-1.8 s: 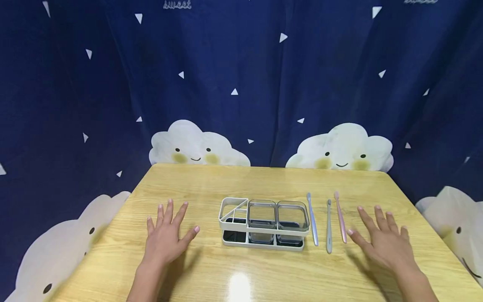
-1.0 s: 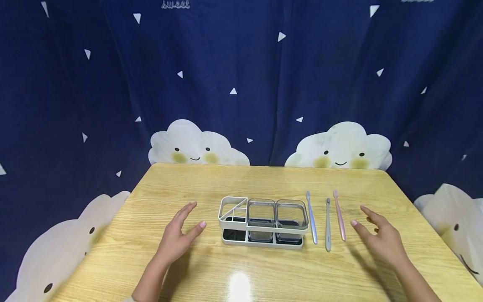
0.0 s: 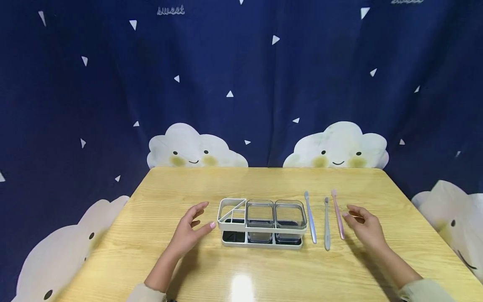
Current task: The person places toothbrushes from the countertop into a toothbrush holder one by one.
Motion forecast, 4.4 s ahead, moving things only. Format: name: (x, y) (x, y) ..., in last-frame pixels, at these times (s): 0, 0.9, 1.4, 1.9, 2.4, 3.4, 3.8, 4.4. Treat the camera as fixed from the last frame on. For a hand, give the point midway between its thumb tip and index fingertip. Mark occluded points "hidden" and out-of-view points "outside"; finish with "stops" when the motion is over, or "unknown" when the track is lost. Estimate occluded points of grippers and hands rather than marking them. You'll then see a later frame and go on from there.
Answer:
left hand: (213, 212) (224, 210) (225, 210) stops
right hand: (348, 209) (344, 203) (344, 203) (339, 205) (336, 205) (336, 207) (338, 209) (342, 206)

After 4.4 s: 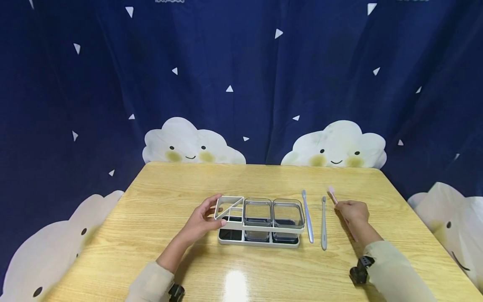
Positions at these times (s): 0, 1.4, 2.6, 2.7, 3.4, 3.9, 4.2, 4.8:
pink toothbrush: (342, 212) (345, 211) (341, 202) (340, 202) (338, 192) (329, 189) (325, 187) (314, 183)
right hand: (339, 206) (345, 199) (344, 192) (343, 192) (340, 186) (332, 183) (328, 181) (318, 175)

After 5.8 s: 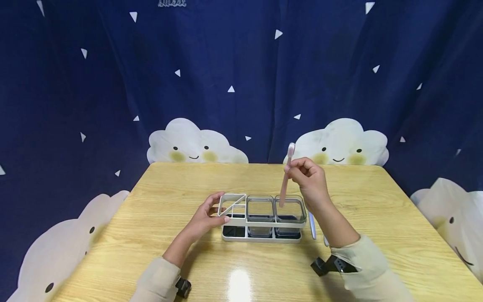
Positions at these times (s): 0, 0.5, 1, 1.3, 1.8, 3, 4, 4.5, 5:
pink toothbrush: (286, 175) (271, 174) (256, 177) (250, 183) (246, 192) (243, 206) stops
right hand: (289, 167) (275, 165) (260, 170) (254, 175) (250, 185) (247, 200) (260, 193) (272, 191) (288, 190)

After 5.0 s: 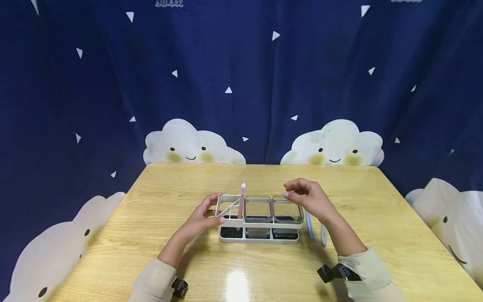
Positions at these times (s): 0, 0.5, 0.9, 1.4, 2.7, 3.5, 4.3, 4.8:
right hand: (286, 191) (302, 191) (314, 192) (322, 195) (329, 196) (326, 204) (321, 207) (322, 207)

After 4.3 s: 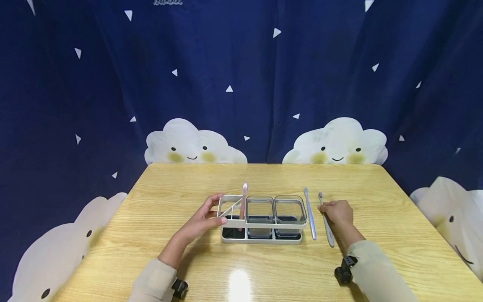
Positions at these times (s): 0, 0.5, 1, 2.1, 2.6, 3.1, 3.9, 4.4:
gray toothbrush: (326, 220) (330, 217) (330, 214) (338, 211) (336, 201) (331, 193) (324, 183) (306, 180)
right hand: (323, 206) (325, 206) (327, 202) (335, 192) (339, 185) (334, 181) (326, 174) (310, 170)

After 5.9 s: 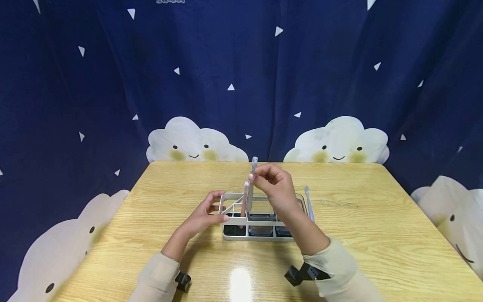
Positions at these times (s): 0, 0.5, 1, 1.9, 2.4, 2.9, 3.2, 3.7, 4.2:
gray toothbrush: (251, 185) (243, 193) (243, 202) (244, 210) stops
right hand: (253, 176) (246, 181) (245, 189) (247, 203) (257, 198) (272, 198) (282, 196) (300, 192) (310, 190)

